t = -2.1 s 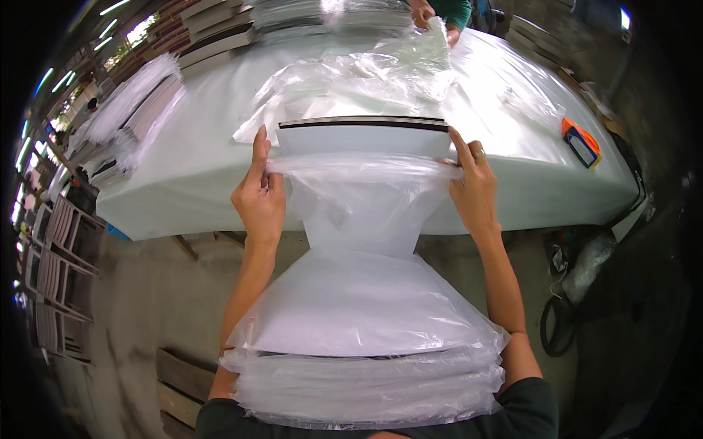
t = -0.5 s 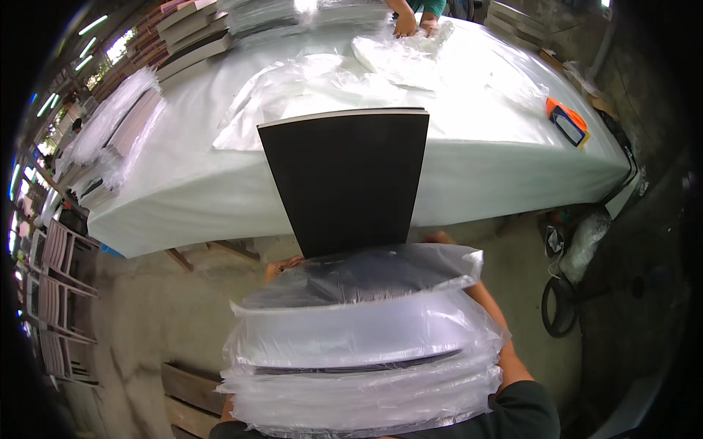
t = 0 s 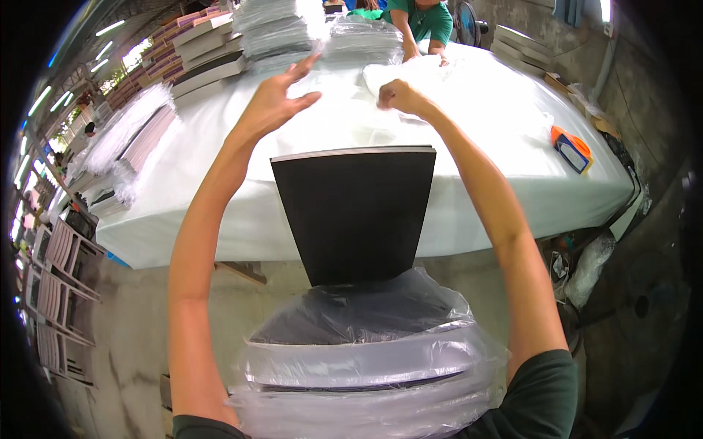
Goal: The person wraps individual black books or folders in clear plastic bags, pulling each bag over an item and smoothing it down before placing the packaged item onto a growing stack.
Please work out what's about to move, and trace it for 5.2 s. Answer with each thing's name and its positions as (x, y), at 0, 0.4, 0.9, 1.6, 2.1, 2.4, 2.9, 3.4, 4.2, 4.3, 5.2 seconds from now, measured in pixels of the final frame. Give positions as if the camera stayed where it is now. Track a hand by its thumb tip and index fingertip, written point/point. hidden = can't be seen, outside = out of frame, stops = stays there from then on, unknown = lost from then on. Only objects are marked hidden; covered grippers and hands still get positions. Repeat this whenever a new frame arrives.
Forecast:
clear plastic bag: (357, 108) (360, 62) (380, 187) (358, 232) (346, 234) (358, 226) (365, 207) (349, 212) (386, 247) (382, 218) (349, 214)
left hand: (315, 97)/(309, 63) (357, 73)/(362, 73) (221, 136)/(222, 89) (253, 126)/(231, 81) (333, 179)/(348, 153) (347, 203)/(348, 168) (262, 209)/(232, 144) (313, 179)/(322, 150) (353, 220)/(374, 193) (319, 197)/(341, 173) (258, 160)/(271, 137)
right hand: (372, 101)/(376, 99) (397, 71)/(392, 37) (441, 127)/(427, 146) (424, 188)/(430, 198) (397, 208)/(388, 195) (386, 209)/(390, 166) (432, 180)/(431, 145) (427, 204)/(422, 161) (412, 219)/(403, 198) (430, 209)/(426, 201) (435, 254)/(430, 232)

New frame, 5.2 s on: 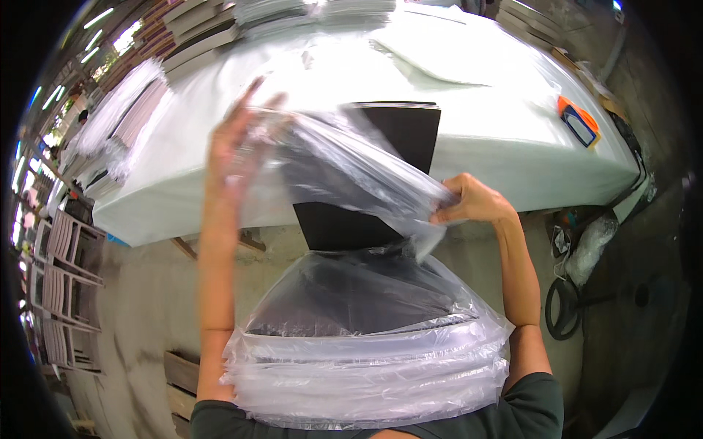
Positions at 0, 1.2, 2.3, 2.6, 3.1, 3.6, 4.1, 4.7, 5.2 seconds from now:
black and white panel: (354, 187) (354, 187) (354, 187) (354, 187) (354, 187) (354, 187) (349, 207) (360, 212) (359, 283)
clear plastic bag: (351, 170) (311, 158) (329, 188) (351, 201) (284, 250) (374, 215) (350, 194) (360, 215) (364, 281)
left hand: (252, 112)/(267, 89) (374, 152)/(367, 117) (379, 190)/(369, 173) (332, 196)/(357, 206) (170, 210)/(173, 259) (258, 188)/(270, 206) (242, 150)/(243, 141) (307, 241)/(310, 235) (250, 183)/(248, 163)
right hand: (443, 218)/(438, 194) (378, 164)/(409, 130) (391, 191)/(412, 135) (397, 161)/(390, 176) (400, 254)/(369, 258) (447, 172)/(444, 152) (456, 160)/(457, 142) (418, 224)/(416, 225) (463, 106)/(456, 93)

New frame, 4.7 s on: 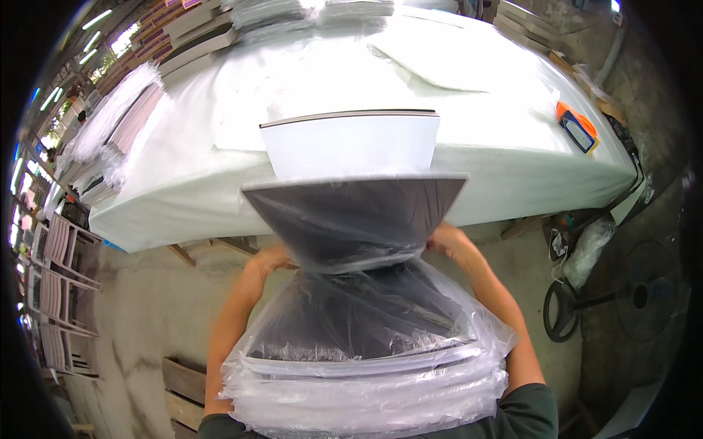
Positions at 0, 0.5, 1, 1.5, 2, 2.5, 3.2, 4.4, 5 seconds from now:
black and white panel: (356, 222) (355, 296) stops
clear plastic bag: (356, 225) (360, 293) stops
clear plastic bag: hidden (328, 86) (347, 73) (373, 25) (357, 75) (216, 44) (216, 62) (348, 182) (214, 187)
left hand: (303, 251)/(306, 245) (245, 195)/(242, 174) (357, 70)/(331, 43) (363, 49)/(340, 30) (334, 36)/(362, 48) (180, 34)/(197, 27) (253, 54)/(250, 38) (361, 157)/(377, 156) (190, 140)/(199, 129)
right hand: (414, 232)/(412, 233) (460, 114)/(453, 101) (368, 23)/(379, 41) outside/(390, 11) (380, 66)/(394, 21) (379, 68)/(364, 55) (311, 60)/(325, 57) (405, 121)/(411, 103) (422, 88)/(418, 66)

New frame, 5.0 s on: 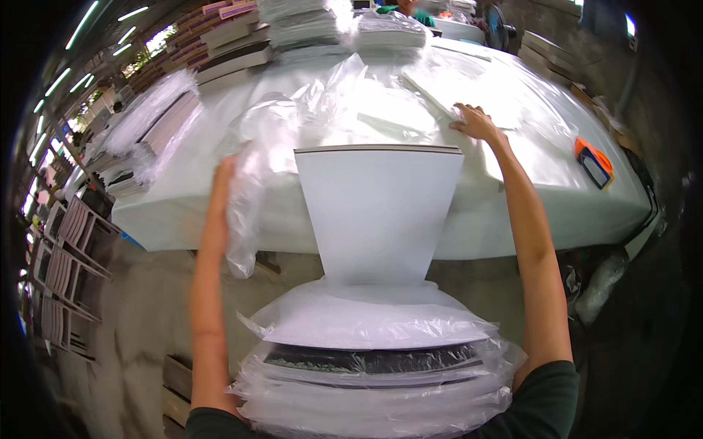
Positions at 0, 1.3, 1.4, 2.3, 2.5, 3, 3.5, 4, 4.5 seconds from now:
clear plastic bag: (250, 198) (296, 146) (295, 146) (402, 227) (396, 240) (376, 234) (360, 262) (396, 260) (313, 298)
left hand: (233, 149)/(242, 140) (338, 72)/(340, 39) (333, 72)/(342, 31) (306, 183)/(339, 180) (333, 205)/(374, 195) (367, 208)/(380, 193) (368, 220)/(387, 212) (402, 251)/(407, 221) (194, 256)/(208, 246)
right hand: (458, 124)/(455, 102) (339, 105)/(359, 65) (347, 97)/(357, 75) (449, 218)/(442, 230) (445, 218)/(438, 231) (434, 212)/(447, 201) (389, 245)/(383, 238) (421, 212)/(432, 208) (425, 283)/(406, 271)

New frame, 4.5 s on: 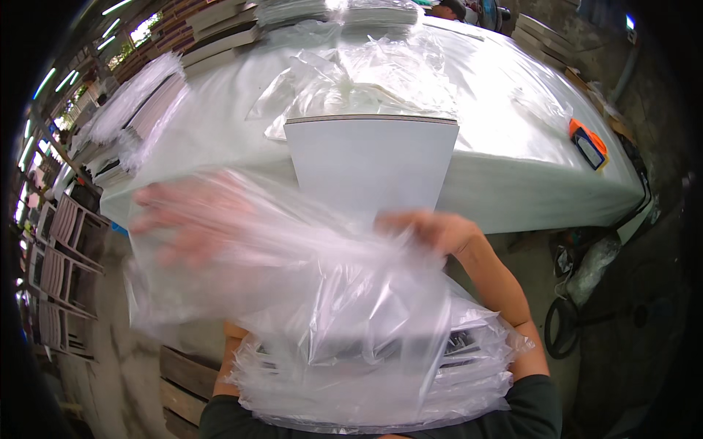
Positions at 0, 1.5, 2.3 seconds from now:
black and white panel: (370, 179) (372, 204) (370, 287)
clear plastic bag: (302, 269) (363, 182) (373, 283)
left hand: (177, 234)/(191, 221) (293, 208)/(296, 195) (278, 243)/(275, 232)
right hand: (416, 254)/(396, 243) (468, 188)/(458, 170) (467, 240)/(466, 234)

